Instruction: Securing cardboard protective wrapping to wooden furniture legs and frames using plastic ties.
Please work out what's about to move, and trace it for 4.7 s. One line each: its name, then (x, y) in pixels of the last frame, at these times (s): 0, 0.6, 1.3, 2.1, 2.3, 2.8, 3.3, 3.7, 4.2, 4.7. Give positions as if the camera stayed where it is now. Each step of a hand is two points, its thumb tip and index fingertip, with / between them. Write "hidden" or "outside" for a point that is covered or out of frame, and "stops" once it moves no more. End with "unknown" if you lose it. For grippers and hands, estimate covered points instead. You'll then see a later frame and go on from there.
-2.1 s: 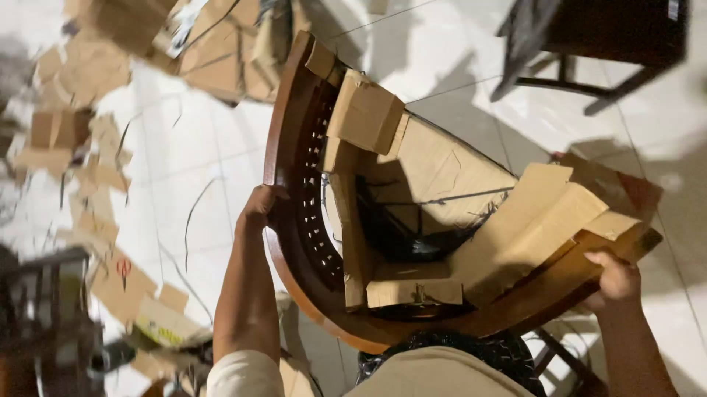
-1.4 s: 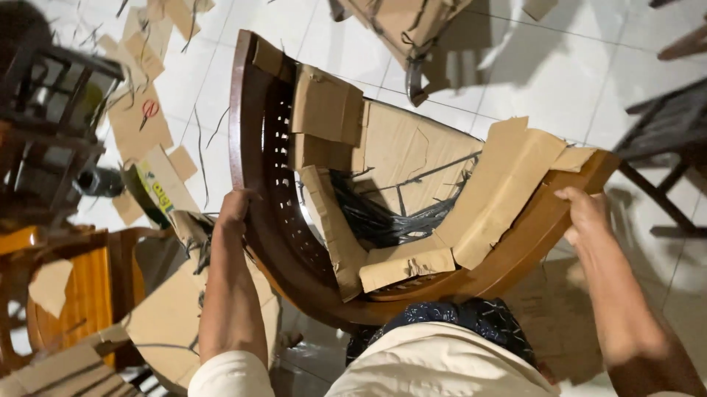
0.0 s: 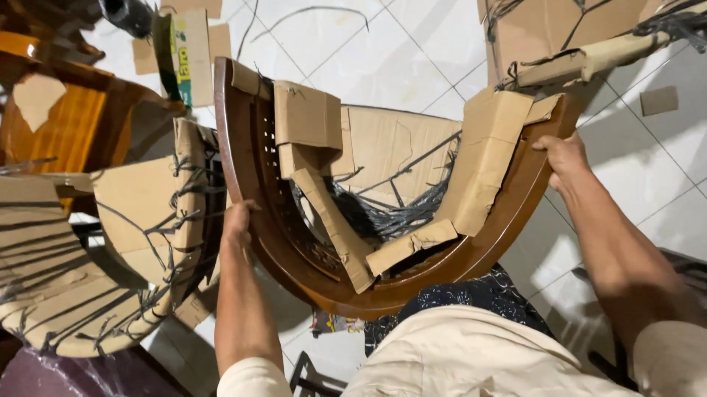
curved wooden armchair: (376, 204) (375, 202) (397, 191) (410, 171) (407, 166) (418, 165) (413, 156) (402, 172) (392, 168) (381, 178)
long creased cardboard wrap: (409, 243) (409, 243) (409, 243) (409, 243) (409, 243) (409, 243) (483, 161) (464, 180) stops
left hand: (257, 208)/(256, 206) (263, 198)/(253, 199) (297, 227)/(288, 231) (323, 243)/(319, 244) (326, 237)/(323, 240) (333, 237)/(330, 239) (332, 233)/(330, 236) (309, 230)/(297, 230) (190, 254)/(151, 247) (193, 260)/(173, 248)
right hand: (537, 144)/(551, 132) (501, 215)/(534, 191) (538, 153)/(553, 127) (540, 121)/(546, 110) (537, 93)/(541, 95) (544, 89)/(552, 90) (419, 207)/(409, 179) (378, 219)/(373, 193) (298, 254)/(291, 215) (294, 253)/(291, 219)

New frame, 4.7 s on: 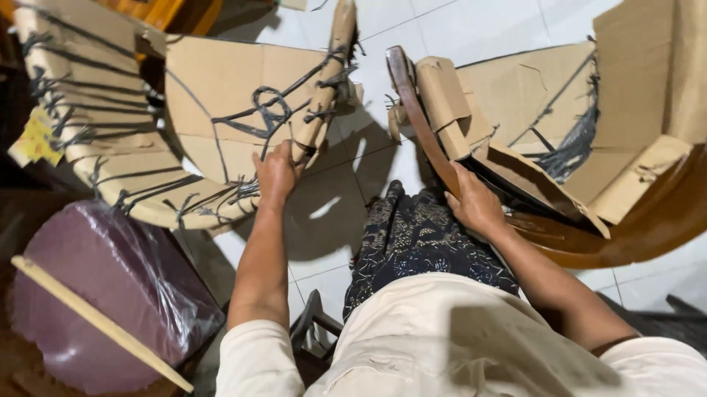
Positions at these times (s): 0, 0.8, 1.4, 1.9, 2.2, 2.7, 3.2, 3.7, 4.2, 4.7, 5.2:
curved wooden armchair: (541, 149) (561, 137) stops
small folded cardboard piece: (442, 94) (445, 87) (456, 65) (417, 90) (401, 81) (397, 70) (395, 77) (388, 74) (397, 81) (403, 80) (392, 82)
long creased cardboard wrap: (608, 179) (608, 179) (608, 179) (608, 179) (594, 174) (592, 175) (595, 178) (592, 179) (595, 178) (589, 190) (569, 197)
left hand: (302, 170)/(289, 150) (362, 240)/(358, 229) (396, 160)/(390, 150) (420, 100)/(407, 108) (380, 103)/(379, 108) (382, 97)/(381, 101) (385, 108)/(383, 110) (379, 108)/(377, 110) (386, 117)/(382, 117) (450, 99)/(399, 105) (428, 130)/(391, 104)
right hand: (446, 196)/(452, 160) (453, 119)/(457, 79) (504, 107)/(511, 56) (460, 141)/(460, 86) (454, 149)/(469, 110) (461, 160)/(461, 121) (499, 183)/(483, 138) (497, 161)/(488, 125) (470, 185)/(463, 137) (450, 202)/(461, 150) (617, 176)/(664, 189)

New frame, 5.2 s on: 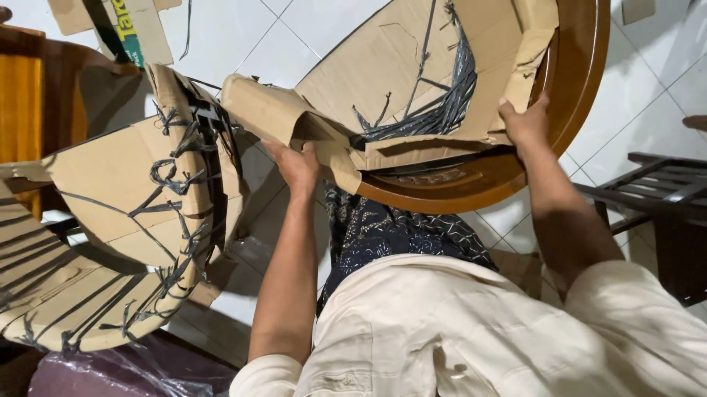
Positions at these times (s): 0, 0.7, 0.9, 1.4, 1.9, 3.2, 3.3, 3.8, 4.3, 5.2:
long creased cardboard wrap: (486, 127) (514, 136) (509, 141) (473, 107) (484, 146) (464, 131) stops
left hand: (307, 147)/(262, 140) (307, 147)/(262, 143) (305, 147)/(262, 145) (310, 146)/(267, 139) (310, 150)/(265, 141) (302, 149)/(262, 129) (283, 131)/(256, 125) (291, 123)/(261, 128) (282, 110)/(235, 118) (280, 112)/(251, 117)
right hand: (499, 101)/(546, 92) (580, 158)/(577, 167) (574, 150)/(574, 157) (418, 149)/(415, 104) (369, 205)/(383, 190) (288, 149)/(286, 113) (297, 148)/(285, 110) (306, 148)/(290, 109) (300, 153)/(289, 126) (301, 118)/(300, 112)

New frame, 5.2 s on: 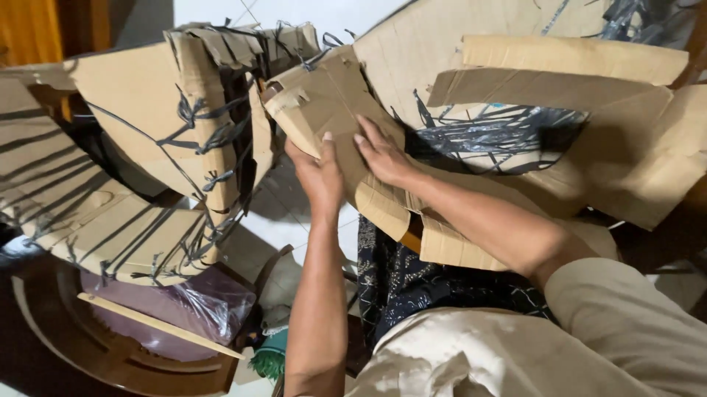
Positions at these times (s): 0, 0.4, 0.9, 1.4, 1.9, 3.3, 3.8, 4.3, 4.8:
small folded cardboard piece: (320, 110) (323, 111) (333, 122) (333, 114) (340, 100) (320, 120) (318, 122) (314, 125) (321, 118)
long creased cardboard wrap: (530, 198) (511, 212) (519, 236) (507, 225) (504, 215) (509, 201) (504, 203) (506, 202) (531, 216)
left hand: (330, 134)/(293, 126) (329, 134)/(296, 128) (333, 136)/(277, 137) (329, 142)/(291, 143) (322, 143)/(288, 144) (341, 151)/(289, 138) (318, 139)/(293, 131) (319, 142)/(281, 139) (320, 139)/(272, 132)
right hand: (353, 136)/(355, 115) (434, 188)/(436, 175) (489, 267)/(496, 237) (415, 170)/(426, 142) (420, 127)/(427, 121) (367, 118)/(370, 116) (367, 122)/(370, 123) (372, 130)/(372, 128) (415, 117)/(421, 115)

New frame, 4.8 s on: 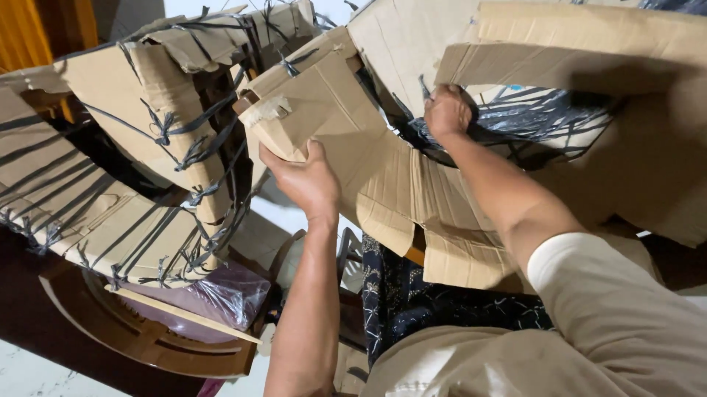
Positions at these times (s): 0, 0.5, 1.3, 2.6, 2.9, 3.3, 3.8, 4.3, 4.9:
small folded cardboard piece: (315, 116) (332, 102) (297, 152) (297, 152) (297, 152) (297, 152) (297, 152) (301, 147) (310, 108)
black plastic tie: (426, 90) (434, 136) (414, 240) (614, 270) (483, 330) (367, 332) (354, 308) (493, 228) (433, 50)
left hand: (315, 140)/(261, 136) (333, 139)/(316, 104) (418, 271)/(427, 230) (312, 284)/(308, 295) (363, 312)/(357, 316) (365, 353)/(354, 354) (325, 292)/(324, 293) (336, 199)/(273, 173) (338, 154)/(274, 146)
right hand: (427, 102)/(433, 99) (418, 160)/(424, 161) (418, 243)/(414, 229) outside (669, 331)/outside (376, 322)/(369, 310) (384, 329)/(386, 324) (506, 243)/(497, 242) (430, 69)/(428, 68)

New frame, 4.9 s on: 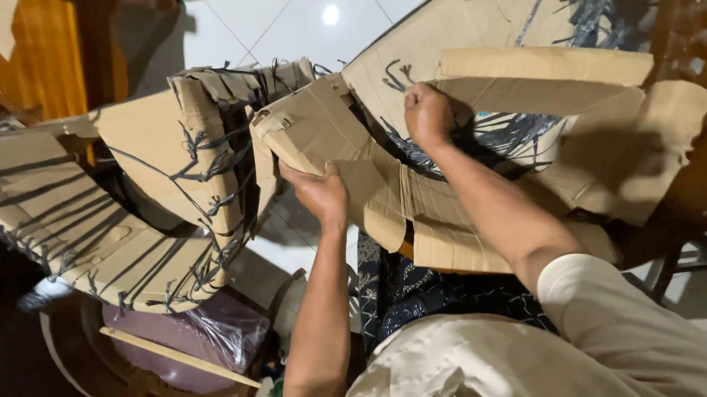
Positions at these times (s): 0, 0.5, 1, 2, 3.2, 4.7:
black plastic tie: (407, 84) (374, 136) (366, 134) (341, 131) (293, 159) (316, 200)
left hand: (334, 165)/(279, 160) (335, 169)/(285, 164) (292, 165)/(306, 154) (269, 174)/(287, 163) (293, 170)/(305, 176) (292, 183)/(313, 190)
right hand: (406, 98)/(404, 98) (366, 142)/(365, 148) (370, 131)/(372, 136) (351, 129)/(355, 140) (317, 203)/(317, 187) (329, 210)/(337, 215)

